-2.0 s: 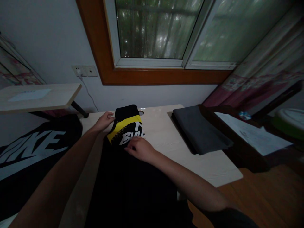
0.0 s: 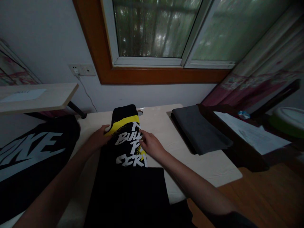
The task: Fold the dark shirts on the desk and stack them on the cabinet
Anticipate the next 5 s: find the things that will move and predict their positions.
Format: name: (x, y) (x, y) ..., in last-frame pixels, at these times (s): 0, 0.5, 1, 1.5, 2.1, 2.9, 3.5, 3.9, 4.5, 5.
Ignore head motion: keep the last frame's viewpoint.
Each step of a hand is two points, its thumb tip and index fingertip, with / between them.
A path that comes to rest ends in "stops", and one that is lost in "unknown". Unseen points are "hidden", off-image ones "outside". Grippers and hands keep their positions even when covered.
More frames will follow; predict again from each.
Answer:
black T-shirt with yellow and white print: (128, 165) (130, 156) (132, 146) (132, 144) (132, 138) (130, 148) (129, 148) (129, 148) stops
left hand: (112, 135)/(110, 126) (113, 126)/(111, 119) (115, 122)/(116, 119) (112, 128)/(114, 125) (115, 129)/(117, 126) (123, 170)/(133, 164) (111, 173)/(121, 170) (99, 186)/(114, 182) (112, 158)/(112, 153) (112, 131)/(110, 124)
right hand: (141, 141)/(140, 131) (142, 133)/(141, 124) (142, 127)/(142, 119) (145, 135)/(143, 127) (149, 135)/(148, 129) (137, 177)/(136, 175) (159, 179)/(155, 178) (160, 186)/(154, 186) (158, 190)/(154, 192) (158, 191)/(154, 193)

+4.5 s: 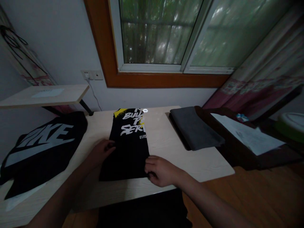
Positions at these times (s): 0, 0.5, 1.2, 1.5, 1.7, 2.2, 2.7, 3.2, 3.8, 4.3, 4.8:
left hand: (114, 147)/(115, 144) (115, 126)/(113, 120) (118, 149)/(117, 137) (111, 156)/(113, 143) (108, 158)/(112, 149) (109, 145)/(111, 138) (116, 122)/(114, 117) (117, 121)/(117, 120) (115, 122)/(114, 123) (111, 122)/(111, 123) (114, 118)/(113, 120)
right hand: (152, 176)/(149, 176) (152, 177)/(149, 177) (147, 170)/(149, 172) (132, 173)/(130, 170) (124, 180)/(121, 170) (109, 177)/(106, 170) (107, 168)/(102, 168) (108, 167)/(102, 168) (106, 167)/(102, 167) (105, 173)/(100, 173) (104, 177)/(100, 180)

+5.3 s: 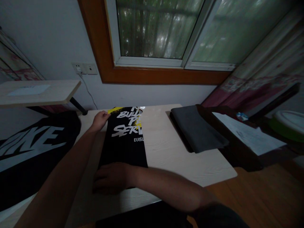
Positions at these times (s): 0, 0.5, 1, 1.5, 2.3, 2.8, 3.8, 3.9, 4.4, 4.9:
left hand: (110, 115)/(109, 117) (112, 125)/(112, 124) (111, 128)/(111, 125) (108, 127)/(109, 128) (110, 128)/(107, 127) (106, 127)/(105, 126) (112, 122)/(114, 115) (111, 121)/(113, 114) (110, 129)/(115, 123) (101, 150)/(111, 144)
right hand: (97, 191)/(95, 187) (102, 180)/(97, 176) (103, 180)/(96, 176) (102, 180)/(96, 176) (97, 194)/(97, 179) (98, 195)/(99, 187) (101, 194)/(96, 192) (101, 193)/(96, 193) (119, 178)/(115, 181) (148, 159)/(144, 158)

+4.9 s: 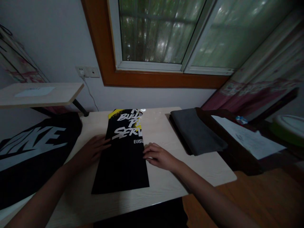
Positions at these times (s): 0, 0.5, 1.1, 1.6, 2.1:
black T-shirt with yellow and white print: (124, 144) (123, 145) (123, 146) (124, 149) (124, 156)
left hand: (101, 150)/(111, 145) (97, 168)/(110, 162) (95, 174)/(108, 170) (94, 178)/(107, 178) (102, 171)/(105, 168)
right hand: (147, 161)/(143, 160) (147, 175)/(142, 169) (147, 181)/(142, 174) (150, 180)/(148, 178) (157, 166)/(155, 164)

